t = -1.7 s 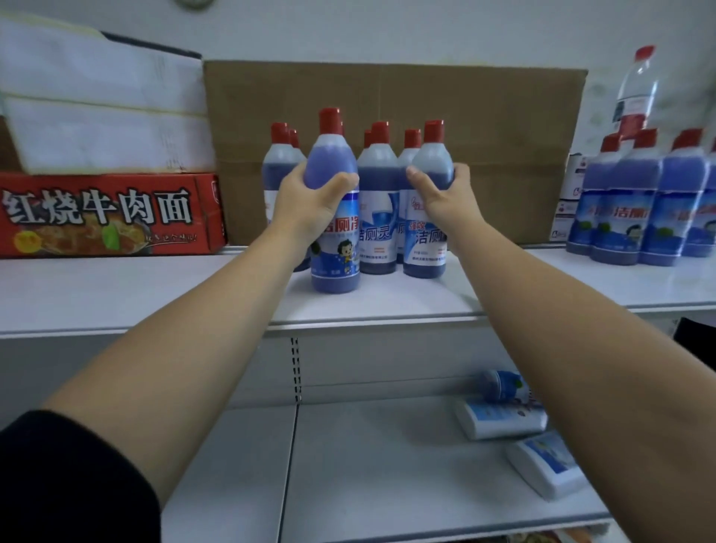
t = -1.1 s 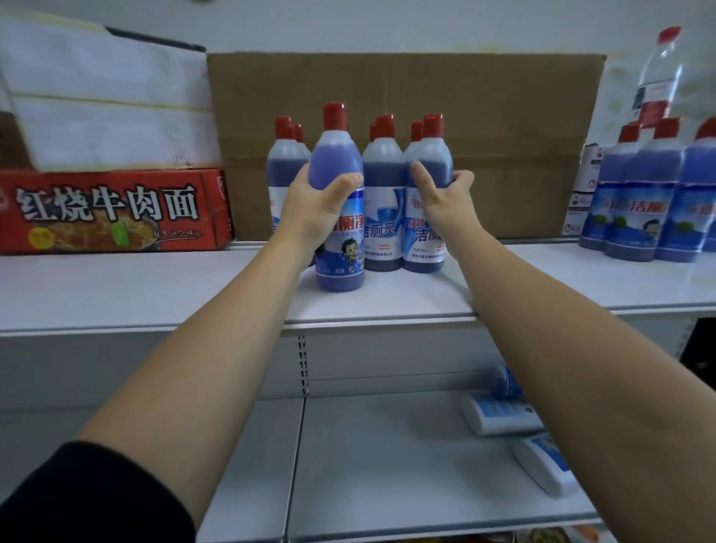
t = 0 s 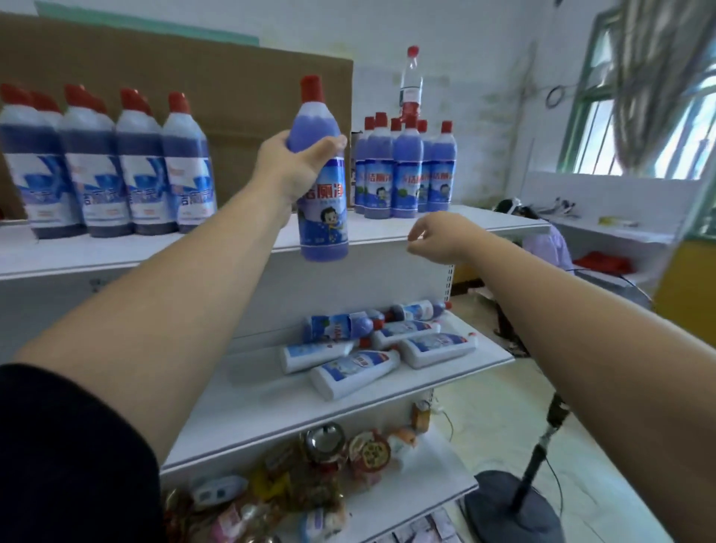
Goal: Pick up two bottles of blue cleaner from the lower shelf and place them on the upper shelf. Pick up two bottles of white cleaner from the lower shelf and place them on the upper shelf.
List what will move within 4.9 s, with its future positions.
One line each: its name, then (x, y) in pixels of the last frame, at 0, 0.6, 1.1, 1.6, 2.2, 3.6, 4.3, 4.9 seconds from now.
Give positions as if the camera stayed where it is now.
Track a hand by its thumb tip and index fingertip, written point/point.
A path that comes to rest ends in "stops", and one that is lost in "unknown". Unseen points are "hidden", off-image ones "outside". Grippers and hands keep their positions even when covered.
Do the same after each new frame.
purple-blue cleaner bottle with cartoon label: (319, 174) (452, 161) (440, 171) (432, 173) (430, 171) (432, 185) stops
left hand: (345, 140)/(327, 142) (483, 134)/(458, 129) (470, 149)/(446, 131) (461, 160)/(439, 112) (454, 158)/(440, 123) (345, 297)/(321, 287) (304, 381)/(290, 366) (304, 372)/(304, 347)
right hand: (408, 243)/(409, 239) (530, 215)/(527, 216) (486, 196)/(485, 195) (463, 200)/(460, 199) (466, 207)/(461, 204) (401, 291)/(389, 285) (392, 381)/(401, 383) (358, 350)/(383, 360)

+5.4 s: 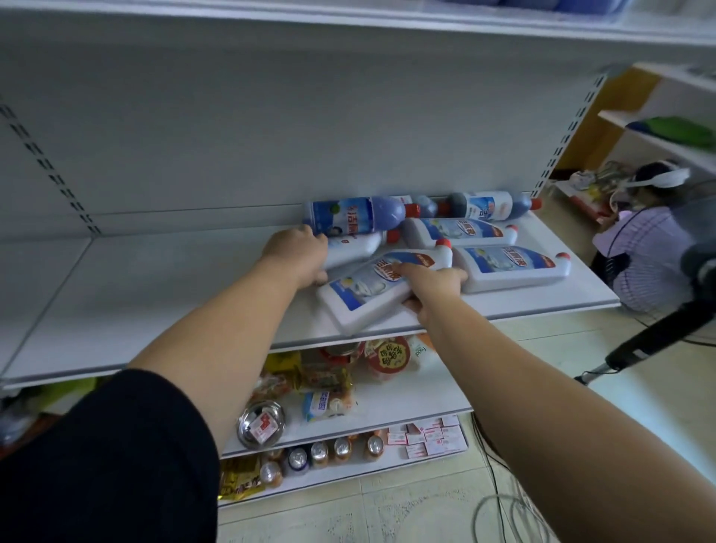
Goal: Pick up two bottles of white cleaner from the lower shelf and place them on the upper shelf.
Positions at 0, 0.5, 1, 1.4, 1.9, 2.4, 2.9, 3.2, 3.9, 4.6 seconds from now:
white angled-neck cleaner bottle: (345, 249) (314, 286) (284, 279) outside hidden hidden hidden hidden hidden hidden
white angled-neck cleaner bottle: (380, 284) (409, 293) (423, 322) hidden hidden hidden hidden hidden hidden hidden
left hand: (321, 271)/(311, 241) (316, 296)/(295, 284) (267, 315)/(272, 323) unknown
right hand: (391, 262)/(432, 274) (398, 277)/(421, 268) (436, 278)/(437, 281) unknown

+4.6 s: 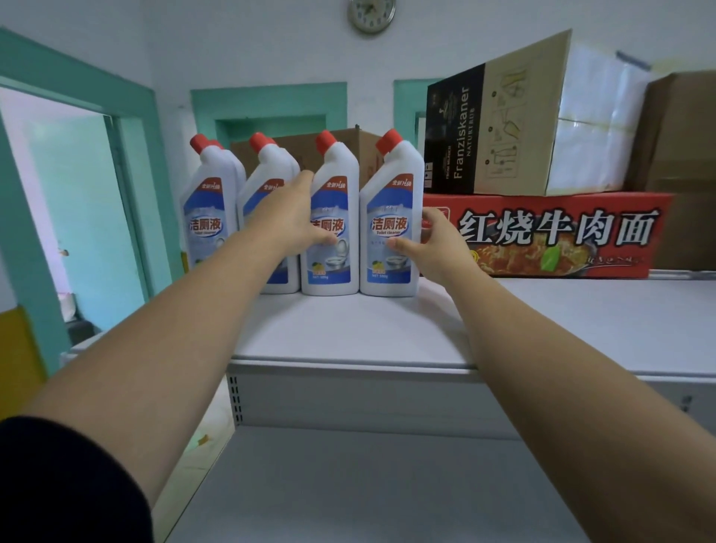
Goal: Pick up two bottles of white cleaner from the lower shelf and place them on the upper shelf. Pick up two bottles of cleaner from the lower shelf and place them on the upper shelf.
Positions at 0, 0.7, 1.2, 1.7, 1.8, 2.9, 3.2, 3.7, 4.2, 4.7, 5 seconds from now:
left hand: (341, 235)/(323, 193) (343, 283)/(313, 228) (614, 350)/(557, 357) outside outside outside outside outside outside outside outside
right hand: (388, 237)/(406, 211) (407, 288)/(422, 296) (660, 350)/(653, 346) outside unknown

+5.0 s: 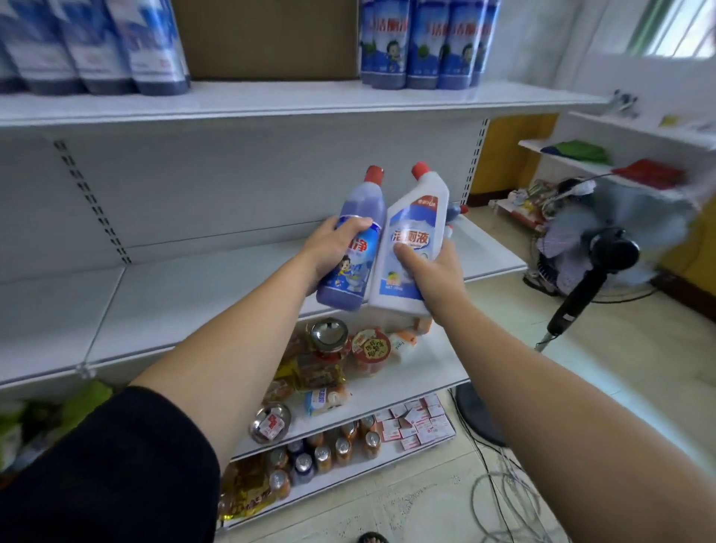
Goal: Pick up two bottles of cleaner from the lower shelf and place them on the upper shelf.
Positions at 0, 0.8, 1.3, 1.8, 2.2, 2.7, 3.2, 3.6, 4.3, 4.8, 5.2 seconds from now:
purple-blue cleaner bottle with cartoon label: (354, 243) outside outside outside (547, 11) (521, 15) (519, 13) (534, 2) hidden hidden hidden
white angled-neck cleaner bottle: (411, 246) outside outside outside outside (586, 4) (569, 14) (560, 10) outside outside hidden
left hand: (374, 223)/(366, 232) outside outside outside outside (527, 12)/outside (516, 10)/outside (490, 85)/(476, 91) (175, 99)/(154, 103) outside unknown
right hand: (394, 246)/(415, 239) outside outside outside (597, 1)/outside (572, 6)/outside (557, 16)/outside (552, 13)/outside outside outside unknown

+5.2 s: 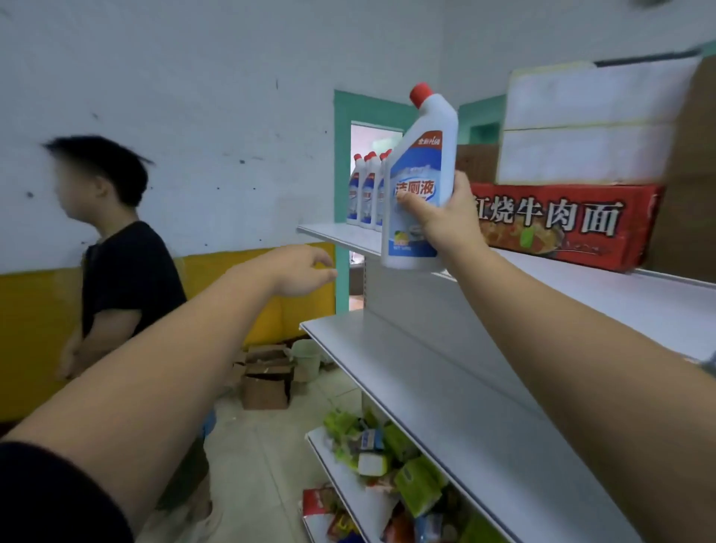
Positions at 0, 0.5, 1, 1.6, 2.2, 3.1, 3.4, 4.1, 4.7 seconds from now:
white angled-neck cleaner bottle: (418, 185) (337, 188) (330, 189) (336, 191) (342, 191) (346, 195) stops
left hand: (336, 267)/(332, 259) (295, 236)/(295, 231) (305, 217)/(308, 218) (330, 221)/(333, 225) (328, 220)/(333, 224) (345, 235)/(351, 240) (389, 260)/(403, 265) outside unknown
right hand: (398, 191)/(430, 173) (328, 188)/(349, 180) (324, 191)/(342, 186) (334, 205)/(349, 195) (339, 204)/(355, 202) (363, 237)/(375, 245) (408, 272)/(425, 284) unknown

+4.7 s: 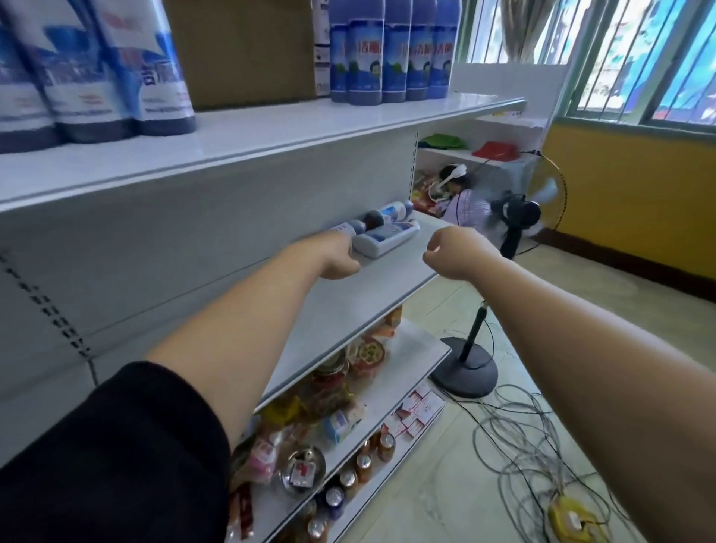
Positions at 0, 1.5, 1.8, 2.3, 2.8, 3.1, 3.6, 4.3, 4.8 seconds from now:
dark blue cleaner bottle with white label: (347, 230) (354, 249) (367, 241) (434, 224) (461, 155) (418, 112) hidden outside outside
white angled-neck cleaner bottle: (385, 237) (391, 242) (402, 232) (463, 209) (481, 138) (447, 82) outside outside outside
left hand: (355, 264)/(350, 254) (367, 245)/(344, 250) (383, 239)/(357, 245) (453, 214)/(431, 218) (484, 118)/(445, 132) (447, 46)/(404, 74) unknown
right hand: (428, 250)/(433, 250) (390, 225)/(400, 227) (401, 215)/(403, 212) (464, 185)/(461, 191) (506, 98)/(489, 104) (503, 2)/(470, 26) unknown

